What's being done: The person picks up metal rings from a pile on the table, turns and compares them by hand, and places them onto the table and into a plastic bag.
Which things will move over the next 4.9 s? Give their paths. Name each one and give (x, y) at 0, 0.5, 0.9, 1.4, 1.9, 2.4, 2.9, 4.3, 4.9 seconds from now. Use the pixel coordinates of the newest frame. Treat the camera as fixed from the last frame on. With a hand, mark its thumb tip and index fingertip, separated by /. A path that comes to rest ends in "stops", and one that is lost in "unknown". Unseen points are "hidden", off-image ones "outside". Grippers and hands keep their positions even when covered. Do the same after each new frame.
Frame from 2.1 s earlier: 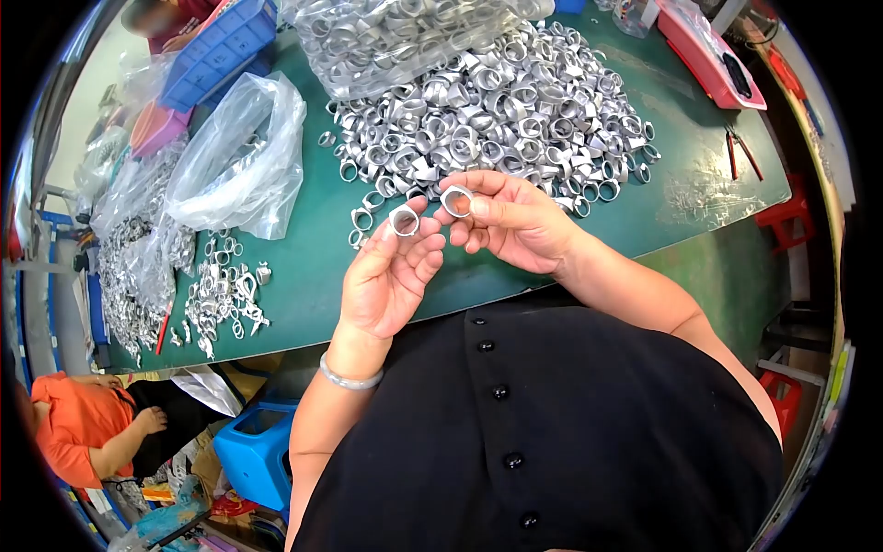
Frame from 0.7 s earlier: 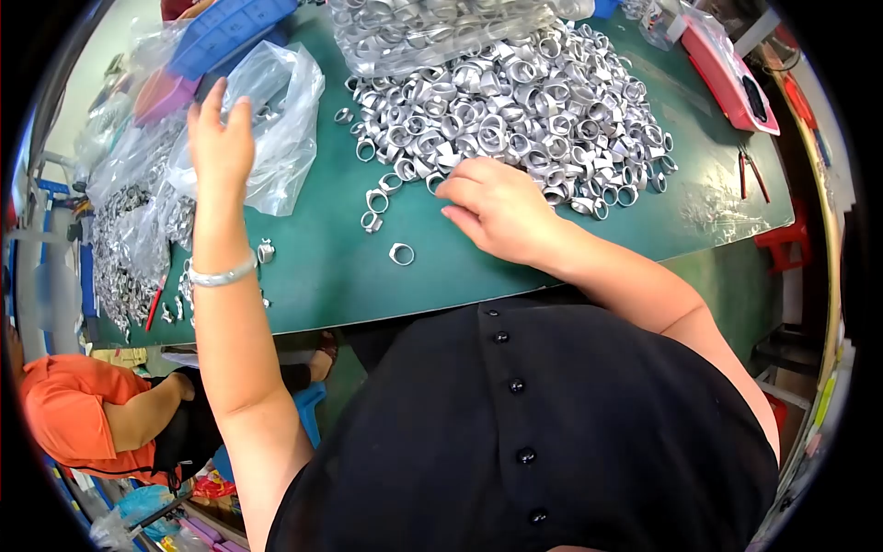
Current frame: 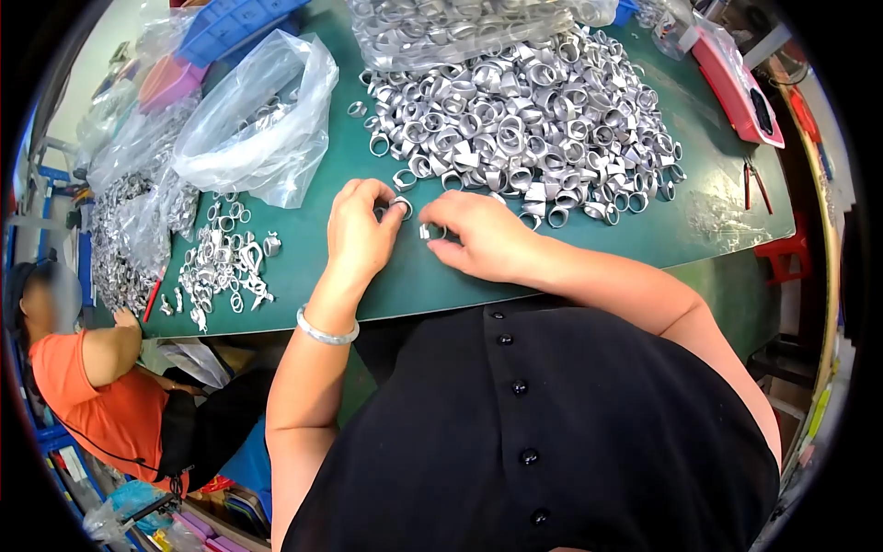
silver metal ring: (400, 208) (430, 211) (446, 210) (449, 220) (423, 231) hidden hidden hidden hidden
silver metal ring: (430, 230) (452, 209) (468, 204) (478, 203) (426, 228) hidden hidden hidden hidden
silver metal ring: (381, 216) (381, 216) (381, 216) (381, 216) (381, 216) (381, 216) (386, 218) (436, 223) (437, 225)
silver metal ring: (404, 179) (404, 179) (404, 179) (404, 179) (404, 179) (407, 193) (411, 209) (470, 207) (472, 202)
left hand: (397, 206)/(386, 198) (445, 234)/(430, 188) (444, 220)/(441, 197) (467, 225)/(451, 209) (400, 196)/(430, 200) (318, 148)/(305, 108) (396, 236)/(390, 212) (405, 202)/(445, 203) (405, 208)/(445, 208)
right hand: (437, 245)/(426, 221) (460, 224)/(446, 198) (474, 208)/(455, 202) (496, 191)/(472, 202) (454, 237)/(440, 202) (420, 189)/(397, 172) (421, 211)/(409, 197) (492, 202)/(461, 192) (494, 200)/(461, 187)

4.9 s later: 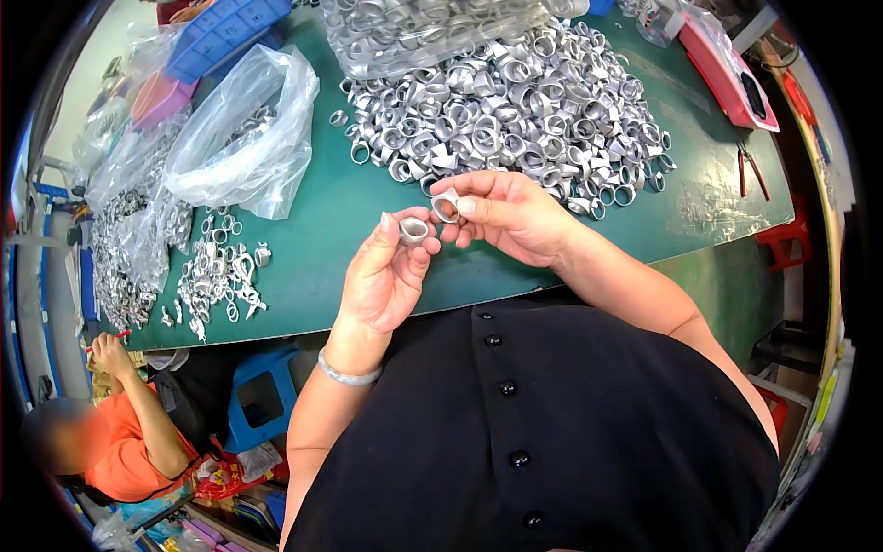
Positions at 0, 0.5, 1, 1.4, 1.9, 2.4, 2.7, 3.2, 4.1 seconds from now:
silver metal ring: (413, 230) (415, 235) (340, 202) hidden hidden hidden hidden hidden hidden
silver metal ring: (446, 206) (447, 210) (345, 187) hidden hidden hidden hidden hidden hidden
silver metal ring: hidden hidden hidden hidden (427, 170) (456, 179) (469, 209) (471, 220) (446, 218)
silver metal ring: hidden hidden hidden hidden (461, 173) (501, 179) (488, 198) stops
left hand: (379, 216)/(419, 213) (382, 213)/(419, 215) (327, 177)/(345, 168) (285, 109)/(276, 86) (433, 173)/(429, 156) (450, 182)/(444, 174) (471, 212)/(460, 176) (466, 217)/(458, 185) (441, 221)/(461, 190)
right hand: (465, 203)/(435, 191) (455, 212)/(437, 199) (458, 188)/(451, 164) (457, 175)/(457, 156) (474, 173)/(468, 158) (501, 172)/(487, 160) (504, 185)/(488, 178) (503, 203)/(485, 180) (494, 194)/(470, 177)

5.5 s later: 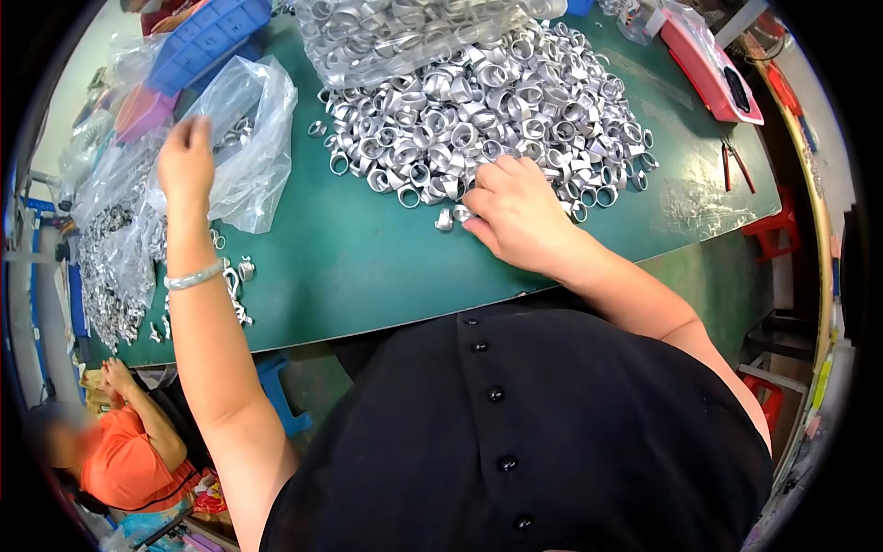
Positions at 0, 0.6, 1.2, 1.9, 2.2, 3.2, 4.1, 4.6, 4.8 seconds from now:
silver metal ring: (444, 219) (448, 212) (447, 227) (426, 225) (417, 232) hidden hidden hidden hidden
silver metal ring: (462, 213) (472, 206) (470, 221) (470, 192) (465, 198) hidden hidden hidden hidden
silver metal ring: hidden hidden hidden hidden hidden hidden (391, 181) (391, 199) (400, 198)
silver metal ring: hidden hidden hidden hidden hidden hidden hidden (424, 150) (426, 184)
left hand: (202, 118)/(198, 119) (454, 219)/(447, 225) (461, 251)/(451, 215) (404, 216)/(435, 204) (394, 207)/(430, 202) (328, 136)/(318, 115) (390, 197)/(388, 189) (388, 212)/(392, 206) (403, 214)/(400, 198)
right hand: (475, 221)/(474, 209) (483, 223)/(485, 214) (488, 238)/(486, 230) (486, 194)/(475, 206) (484, 189)/(471, 207) (467, 172)/(469, 163) (442, 143)/(439, 138) (429, 151)/(423, 147) (430, 175)/(419, 176)

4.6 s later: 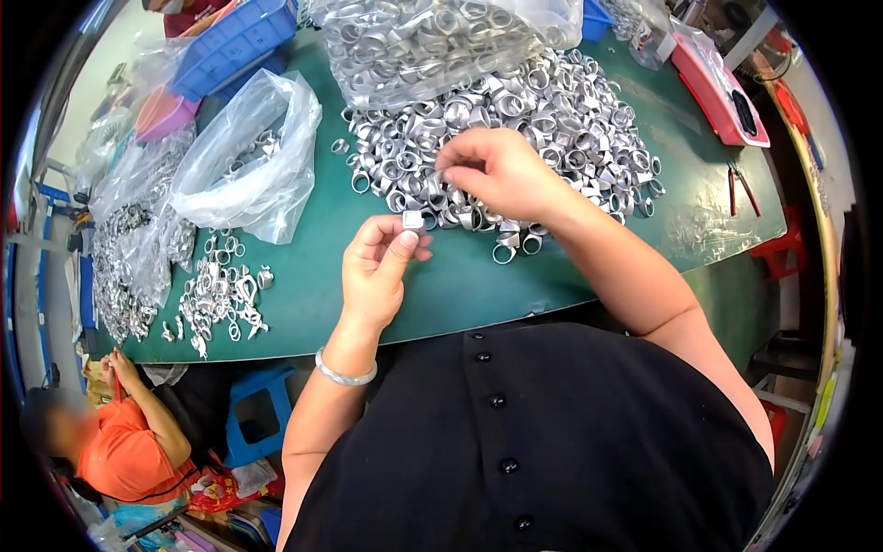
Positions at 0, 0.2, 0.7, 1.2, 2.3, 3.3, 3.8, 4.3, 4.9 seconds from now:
silver metal ring: (444, 177) (447, 209) (451, 211) (465, 212) hidden hidden hidden hidden hidden
silver metal ring: hidden hidden hidden hidden hidden (446, 197) (434, 208) (431, 217) (421, 238)
silver metal ring: hidden hidden hidden hidden hidden (472, 191) (468, 201) (471, 203) (425, 248)
left hand: (409, 233)/(412, 227) (424, 237)/(422, 222) (427, 231)/(429, 220) (400, 213)/(423, 198) (316, 126)/(314, 98) (449, 215)/(451, 195) (412, 194)/(430, 216) (429, 216)/(434, 208) (408, 215)/(429, 211)
right hand: (449, 177)/(444, 173) (451, 202)/(440, 202) (455, 209)/(447, 204) (464, 211)/(450, 212) (466, 156)/(466, 157) (481, 181)/(460, 171) (472, 201)/(454, 185) (469, 201)/(452, 190) (456, 214)/(438, 194)

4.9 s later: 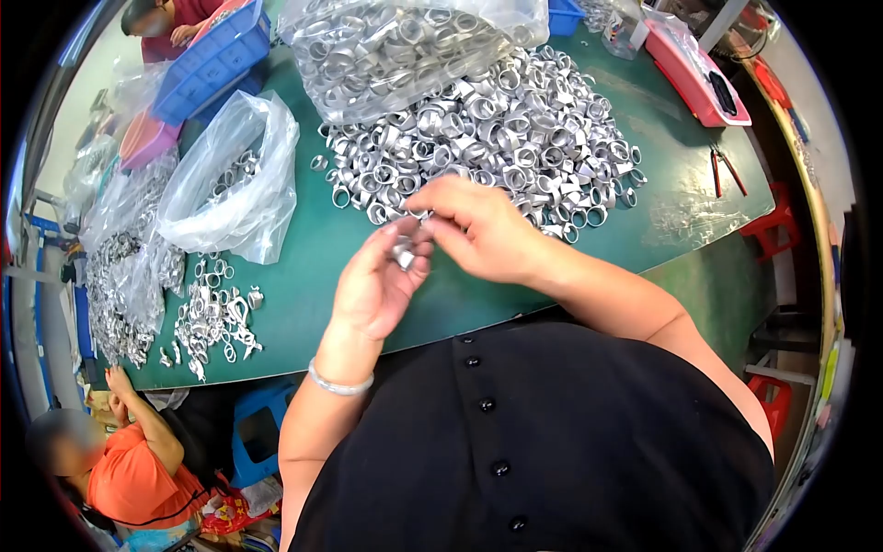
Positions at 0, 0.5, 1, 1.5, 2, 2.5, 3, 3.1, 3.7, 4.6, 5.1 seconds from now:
silver metal ring: hidden hidden (448, 180) (438, 226) (440, 235) (432, 237) (419, 232) (419, 236) hidden hidden hidden
silver metal ring: hidden hidden hidden (444, 206) (452, 219) (449, 227) (437, 222) (437, 222) hidden hidden hidden
left hand: (386, 227)/(407, 221) (227, 139)/(211, 128) (461, 186)/(465, 178) (418, 204)/(448, 212) (464, 243)/(436, 190) (455, 246)/(443, 210) (435, 238)/(426, 214) (436, 240)/(423, 207) (331, 202)/(332, 188) (458, 166)/(428, 157) (439, 196)/(427, 185)
right hand: (433, 223)/(413, 204) (483, 156)/(478, 143) (469, 196)/(471, 184) (464, 227)/(463, 219) (467, 225)/(462, 218) (467, 228)/(464, 221) (449, 238)/(434, 211) (445, 237)/(433, 205) (461, 202)/(458, 183) (483, 194)/(488, 172) (484, 191)/(488, 163)

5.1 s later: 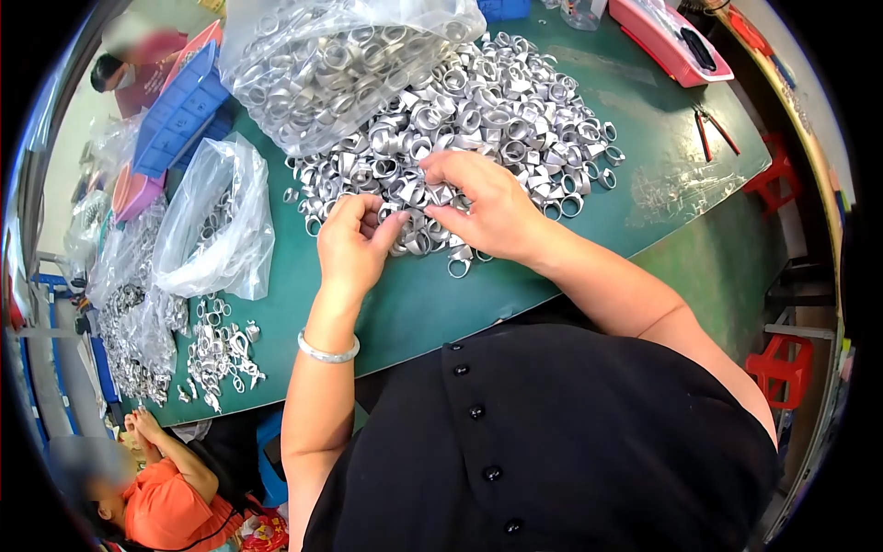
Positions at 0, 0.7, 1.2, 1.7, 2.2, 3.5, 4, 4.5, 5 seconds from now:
silver metal ring: (385, 214) (376, 241) (221, 252) hidden hidden hidden hidden hidden hidden
silver metal ring: hidden (403, 241) (220, 238) hidden hidden hidden hidden hidden hidden
silver metal ring: hidden hidden hidden hidden (380, 212) (347, 279) hidden hidden hidden
silver metal ring: hidden hidden hidden hidden (408, 207) (354, 269) hidden hidden hidden
silver metal ring: hidden hidden hidden hidden hidden hidden hidden (350, 164) (374, 224)
silver metal ring: hidden hidden hidden hidden hidden hidden hidden (395, 147) (395, 209)
left hand: (397, 215)/(383, 207) (350, 245)/(373, 218) (197, 237)/(205, 220) (347, 188)/(338, 162) (390, 228)/(365, 216) (328, 252)/(354, 242) (254, 189)/(232, 174) (355, 174)/(335, 158) (387, 239)/(367, 205)
right hand: (435, 206)/(431, 178) (399, 271)/(386, 229) (417, 193)/(415, 173) (419, 208)/(418, 194) (416, 229)/(408, 191) (379, 250)/(372, 220) (390, 154)/(383, 132) (398, 161)/(391, 141) (408, 202)/(393, 189)

